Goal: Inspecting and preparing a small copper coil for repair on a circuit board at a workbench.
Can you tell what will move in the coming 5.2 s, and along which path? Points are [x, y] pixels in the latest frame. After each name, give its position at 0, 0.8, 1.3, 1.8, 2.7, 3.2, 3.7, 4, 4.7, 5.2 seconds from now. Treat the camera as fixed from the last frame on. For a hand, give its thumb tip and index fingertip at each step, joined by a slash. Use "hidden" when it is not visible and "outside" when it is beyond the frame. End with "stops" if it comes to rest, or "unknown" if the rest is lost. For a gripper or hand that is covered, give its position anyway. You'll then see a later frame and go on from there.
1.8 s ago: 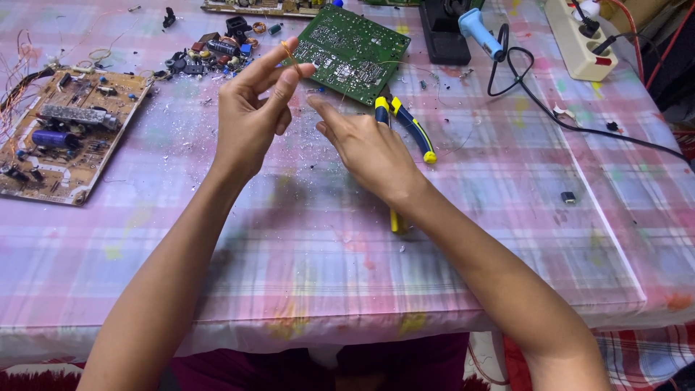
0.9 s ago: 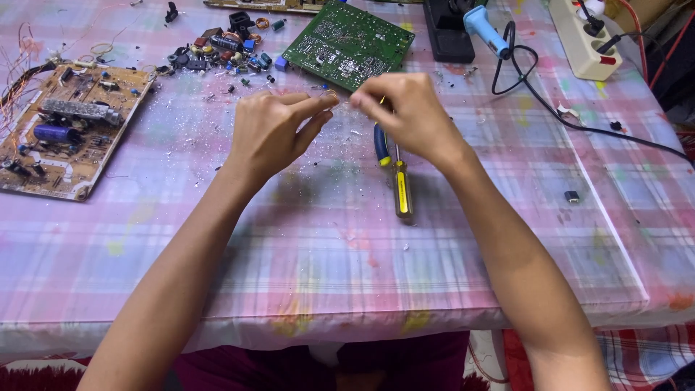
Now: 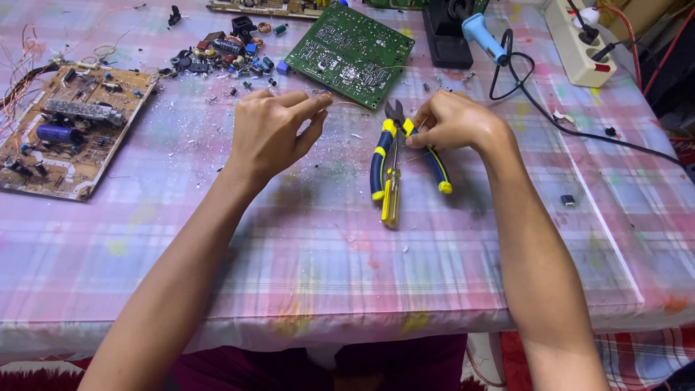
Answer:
thin copper wire coil with loose tail: [323, 100] hidden hidden hidden hidden hidden [357, 104] [344, 104] [320, 88] [343, 117]
blue and yellow cutting pliers: [401, 137] [450, 49] [417, 122] [427, 114] stops
yellow-handled screwdriver: [393, 179] [393, 179] [393, 179] [325, 148] [383, 71] [373, 63] stops
left hand: [323, 112]/[330, 105] [255, 75]/[254, 74] [264, 80]/[267, 80] [260, 79]/[261, 78] [252, 77]/[256, 80] [292, 79]/[300, 81] [360, 127]/[366, 109] [347, 129]/[357, 98] [324, 106]/[323, 73] [344, 138]/[354, 115]
right hand: [415, 144]/[417, 130] [454, 47]/[447, 47] [430, 118]/[431, 115] [332, 160]/[321, 155] [384, 85]/[383, 75] [411, 40]/[399, 27] [366, 81]/[369, 80] [352, 81]/[353, 91] [338, 99]/[336, 96] [349, 82]/[356, 81]

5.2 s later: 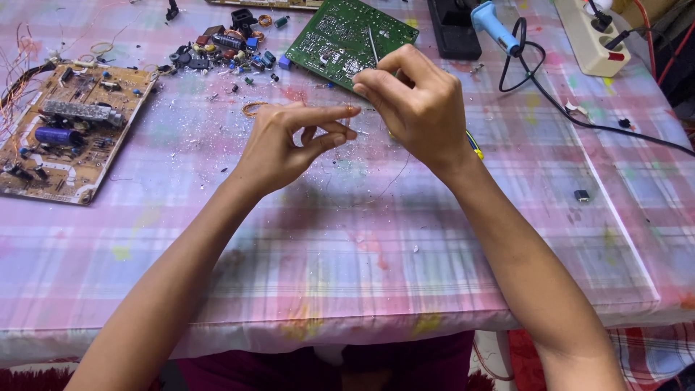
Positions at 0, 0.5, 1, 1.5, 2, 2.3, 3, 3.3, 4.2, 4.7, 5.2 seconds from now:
thin copper wire coil with loose tail: [350, 116] [321, 85] [325, 89] [335, 113] [352, 122] [343, 127] [313, 97] [307, 89] [304, 88] [334, 117] [330, 110]
left hand: [350, 137]/[360, 114] [328, 111]/[329, 69] [314, 101]/[334, 79] [335, 126]/[345, 122] [348, 140]/[359, 123] [338, 133]/[345, 129] [307, 89]/[310, 104] [303, 85]/[308, 96] [300, 85]/[304, 97] [327, 130]/[339, 132] [326, 120]/[336, 119]
right hand: [356, 79]/[363, 78] [319, 129]/[309, 120] [357, 116]/[339, 115] [353, 99]/[333, 94] [355, 93]/[345, 83] [356, 119]/[352, 114] [365, 101]/[349, 78] [381, 93]/[373, 108] [387, 72]/[379, 76] [410, 66]/[388, 43] [334, 110]/[326, 94]

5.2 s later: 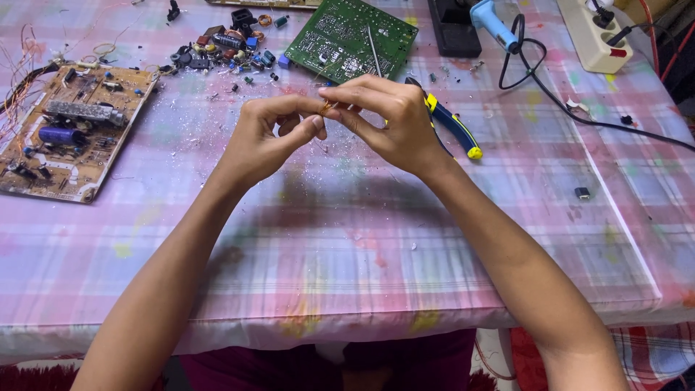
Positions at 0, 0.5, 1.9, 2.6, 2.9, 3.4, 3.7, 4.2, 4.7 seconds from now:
thin copper wire coil with loose tail: [326, 109] [326, 110] [338, 116] [290, 64] [294, 69] [325, 97] [337, 114] [331, 117] [300, 78]
left hand: [322, 118]/[333, 117] [321, 119]/[334, 116] [338, 141]/[354, 109] [295, 87]/[298, 42] [302, 97]/[304, 48] [325, 113]/[334, 84] [334, 130]/[347, 110] [335, 139]/[349, 110] [314, 99]/[309, 57]
right hand: [330, 108]/[321, 93] [331, 111]/[329, 96] [355, 65]/[361, 74] [318, 132]/[308, 121] [322, 132]/[315, 127] [338, 93]/[344, 100] [348, 85]/[359, 93] [338, 104]/[332, 106] [322, 138]/[307, 109]

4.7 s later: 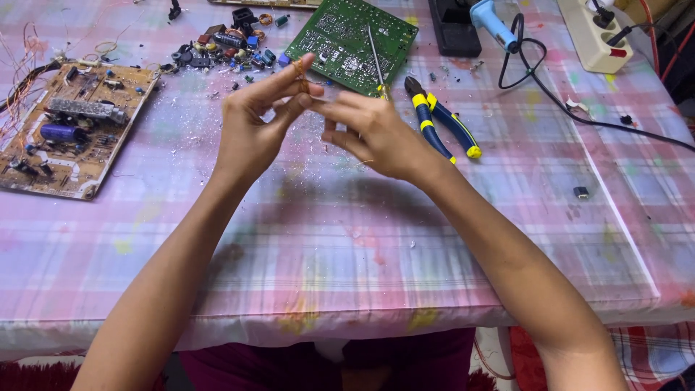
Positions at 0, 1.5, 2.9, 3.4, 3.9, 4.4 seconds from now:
thin copper wire coil with loose tail: [301, 76] [327, 116] [327, 106] [344, 121] [302, 76] [271, 62]
left hand: [315, 97]/[310, 55] [337, 144]/[350, 106] [328, 122]/[336, 100] [345, 138]/[355, 118] [318, 100]/[317, 56] [287, 79]/[277, 40]
right hand: [322, 136]/[308, 107] [342, 99]/[332, 111] [333, 110]/[335, 81] [343, 97]/[350, 86] [329, 114]/[329, 120] [316, 141]/[313, 124]

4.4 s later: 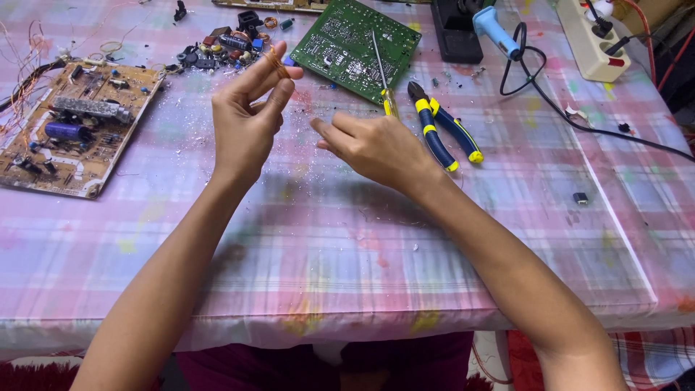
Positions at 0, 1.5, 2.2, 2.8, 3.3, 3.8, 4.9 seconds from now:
thin copper wire coil with loose tail: [277, 64] [304, 83] [323, 98] [337, 122] [339, 111] [344, 108] [344, 108]
left hand: [293, 81]/[283, 43] [318, 102]/[315, 63] [322, 114]/[330, 86] [331, 152]/[346, 121] [340, 131]/[345, 106] [349, 122]/[347, 113] [347, 119]/[343, 113]
right hand: [320, 143]/[317, 126] [330, 127]/[330, 122] [340, 107]/[344, 114] [342, 106]/[334, 106] [342, 90]/[339, 94] [346, 89]/[343, 94] [348, 100]/[335, 98]

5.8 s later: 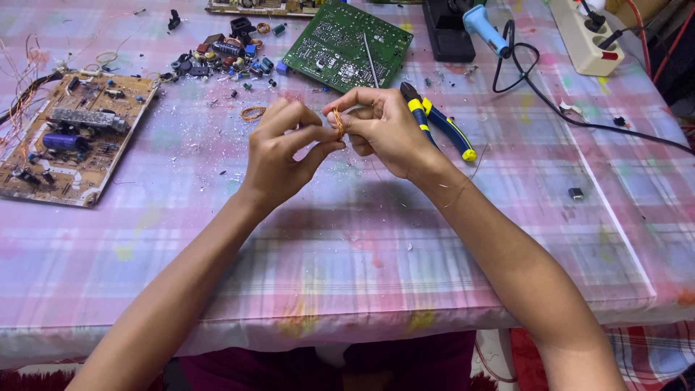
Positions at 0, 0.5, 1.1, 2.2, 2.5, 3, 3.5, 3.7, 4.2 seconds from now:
thin copper wire coil with loose tail: [338, 124] [334, 115] [335, 109] [344, 116] [341, 122] [340, 126] [344, 124] [333, 113] [311, 92]
left hand: [342, 139]/[338, 138] [341, 132]/[330, 126] [334, 124]/[330, 107] [346, 143]/[347, 123] [347, 143]/[337, 134] [343, 140]/[339, 138] [345, 137]/[347, 131] [336, 128]/[338, 113] [319, 111]/[316, 83]
right hand: [331, 116]/[328, 109] [338, 108]/[327, 94] [334, 102]/[336, 99] [339, 107]/[344, 104] [339, 123]/[337, 113] [337, 123]/[339, 119] [346, 101]/[346, 101] [335, 104]/[331, 105] [325, 116]/[312, 97]

